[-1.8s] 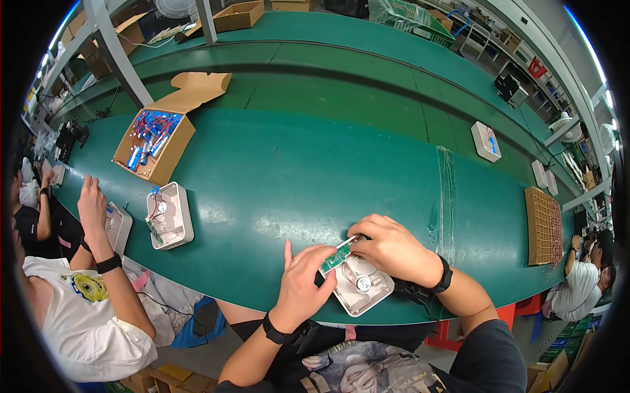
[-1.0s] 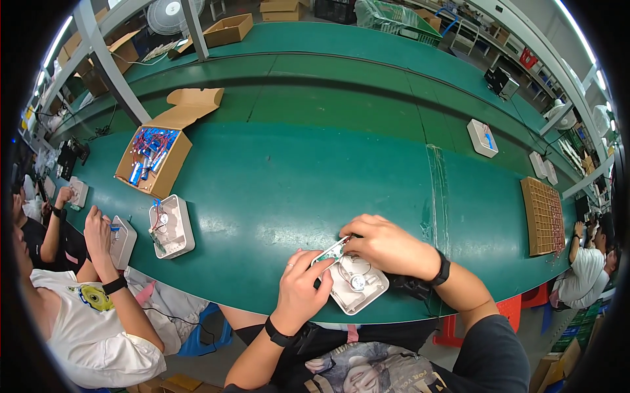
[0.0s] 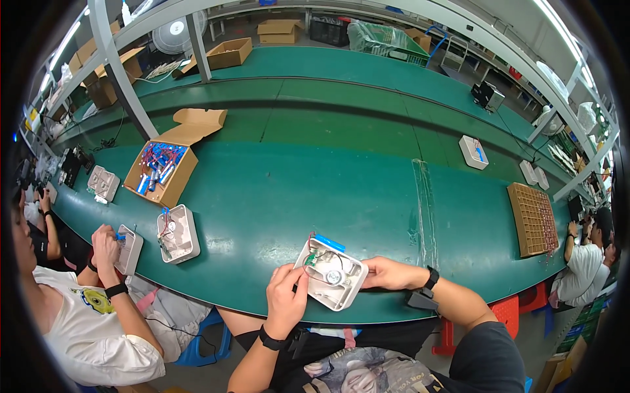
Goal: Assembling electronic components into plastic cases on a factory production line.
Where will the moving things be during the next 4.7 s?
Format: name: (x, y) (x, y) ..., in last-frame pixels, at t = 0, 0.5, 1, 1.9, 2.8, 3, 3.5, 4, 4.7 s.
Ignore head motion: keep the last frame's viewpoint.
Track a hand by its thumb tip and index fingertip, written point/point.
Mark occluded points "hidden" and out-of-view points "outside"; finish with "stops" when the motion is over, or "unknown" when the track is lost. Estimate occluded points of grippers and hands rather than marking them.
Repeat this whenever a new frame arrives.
white plastic case: (332, 274) (329, 275) (329, 278) (334, 284) (327, 284) (327, 283) (325, 278) (379, 136) (400, 138)
white plastic case: (178, 234) (178, 234) (178, 234) (178, 234) (178, 234) (178, 234) (178, 234) (236, 223) (281, 250)
blue wired battery: (330, 243) (330, 243) (330, 243) (322, 240) (332, 267) (333, 267) (340, 265) (390, 136) (408, 138)
blue wired battery: hidden hidden hidden (202, 191) (202, 191) (202, 191) (202, 191) (243, 215) (311, 250)
left hand: (306, 275)/(305, 269) (304, 275)/(304, 268) (312, 275)/(311, 269) (311, 276)/(310, 271) (314, 279)/(313, 273) (315, 280)/(313, 273) (309, 277)/(304, 266) (259, 259)/(240, 241) outside
right hand: (355, 282)/(341, 277) (360, 281)/(355, 281) (340, 279)/(340, 264) (327, 248)/(319, 236) (347, 272)/(336, 257) (352, 284)/(344, 265) (337, 309)/(340, 264) (367, 154)/(387, 136) (326, 257)/(315, 238)

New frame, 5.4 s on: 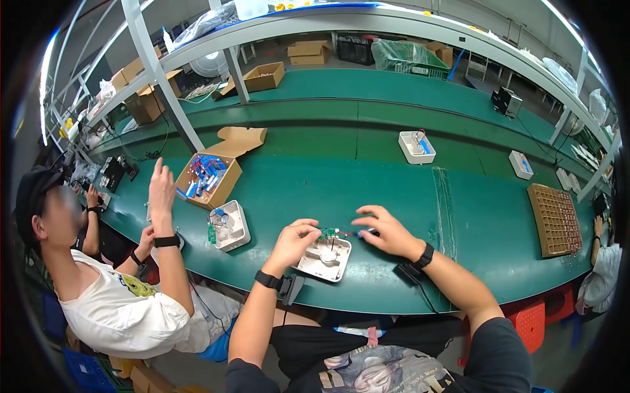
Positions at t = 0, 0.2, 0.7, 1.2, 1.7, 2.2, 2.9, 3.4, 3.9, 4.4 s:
white plastic case: (324, 258) (324, 258) (332, 259) (350, 272) (351, 276) stops
green circuit board: (330, 234) (331, 236) (332, 237) (338, 246) (338, 257) stops
left hand: (318, 233)/(319, 233) (320, 232)/(323, 235) (317, 258)/(309, 243) (334, 265)/(332, 245) (335, 267)/(331, 253) (335, 267)/(333, 260) stops
right hand: (361, 235)/(355, 222) (350, 248)/(344, 235) (350, 245)/(347, 238) (356, 246)/(354, 242) (355, 258)/(353, 255) stops

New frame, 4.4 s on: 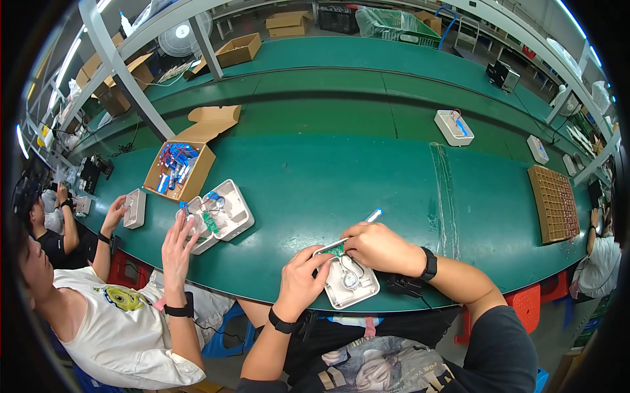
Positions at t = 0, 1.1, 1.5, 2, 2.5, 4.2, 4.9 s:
white plastic case: (348, 277) (347, 268) (344, 263) (343, 262) (354, 265) (331, 262) (329, 262)
green circuit board: (334, 252) (320, 256) (317, 253) (314, 253) (316, 253) (320, 250) (321, 246)
blue wired battery: (373, 216) (358, 229) (359, 223) (359, 223) hidden (341, 250) (340, 247)
left hand: (327, 264)/(329, 256) (318, 266)/(316, 261) (315, 265)/(313, 262) (313, 264)/(311, 261) (314, 266)/(312, 263) (319, 262)/(317, 258) (320, 260)/(317, 257)
right hand: (351, 252)/(349, 250) (360, 238)/(356, 230) (358, 260)/(355, 255) (357, 268)/(356, 263) (356, 236)/(345, 227) (343, 256)/(341, 246) (354, 273)/(351, 249)

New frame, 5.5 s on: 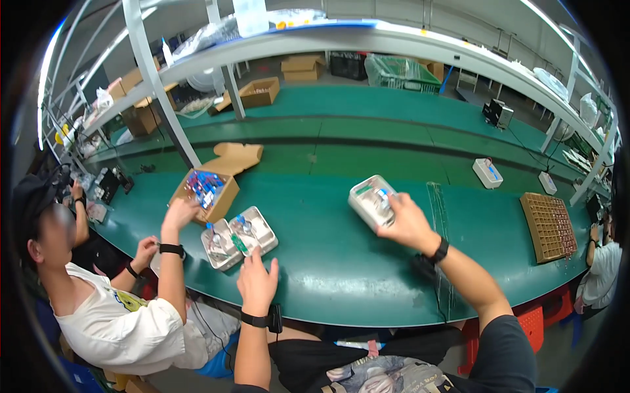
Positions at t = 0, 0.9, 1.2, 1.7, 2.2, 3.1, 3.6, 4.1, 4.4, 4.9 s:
white plastic case: (375, 202) (434, 166) stops
white plastic case: (254, 231) (323, 274) (326, 277) (326, 277) (342, 275) (351, 290) (354, 292) (354, 293) (351, 294) (346, 283)
green circuit board: (239, 244) (312, 254) (318, 252) (329, 258) (331, 243) (333, 273) (339, 270) (336, 269) (334, 268) (331, 267)
blue wired battery: (385, 197) (441, 167) stops
blue wired battery: (241, 220) (332, 265) (351, 248) hidden hidden hidden hidden hidden hidden hidden
left hand: (274, 265)/(256, 249) (309, 263)/(301, 250) (311, 259)/(309, 258) (316, 258)/(317, 257) (325, 278)/(317, 257) (332, 282)/(328, 270) (332, 284)/(335, 277) (329, 285)/(331, 278) (326, 285)/(326, 280) (321, 283)/(320, 280)
right hand: (377, 230)/(389, 197) (337, 276)/(334, 259) (342, 250)/(338, 243) (340, 266)/(335, 258) (347, 250)/(346, 244) (350, 272)/(347, 269) (355, 275)/(350, 272) (351, 276)/(351, 273) (346, 275)/(347, 274) (352, 249)/(347, 239)

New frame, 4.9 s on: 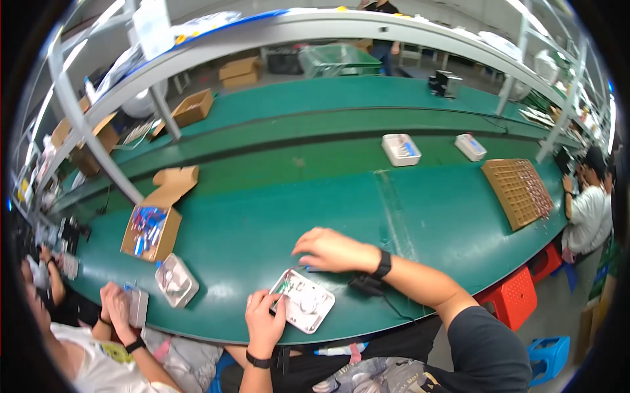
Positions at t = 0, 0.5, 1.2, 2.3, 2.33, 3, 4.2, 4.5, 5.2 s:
white plastic case: (302, 301) (299, 302) (296, 303) (282, 298) (283, 298) (273, 299) (304, 308) stops
green circuit board: (283, 287) (281, 291) (279, 291) (265, 290) (266, 290) (260, 291) (284, 297) (284, 297) hidden
blue wired battery: hidden (307, 265) (269, 272) (269, 272) (269, 272) hidden (315, 278) (312, 292) (303, 292)
left hand: (280, 303)/(279, 300) (280, 307)/(277, 302) (280, 304)/(276, 303) (267, 304)/(265, 304) (267, 304)/(265, 304) (260, 305)/(261, 304) (284, 308)/(281, 309) stops
right hand: (302, 262)/(295, 252) (305, 270)/(299, 260) (313, 287)/(313, 282) (306, 292)/(290, 295) (305, 293)/(290, 296) (306, 295)/(303, 300) (315, 286)/(308, 277) (307, 293)/(300, 283) (309, 300)/(305, 292)

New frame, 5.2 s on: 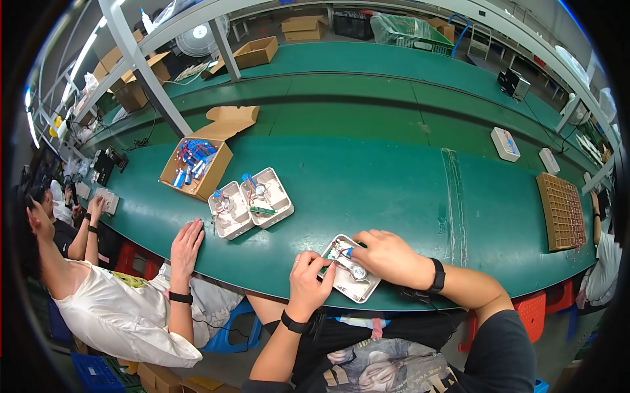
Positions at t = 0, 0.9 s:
white plastic case: (351, 269) (401, 153)
blue wired battery: (351, 253) (411, 149)
left hand: (332, 266)/(328, 264) (291, 232)/(273, 218)
right hand: (356, 263)/(354, 254) (396, 177)/(408, 145)

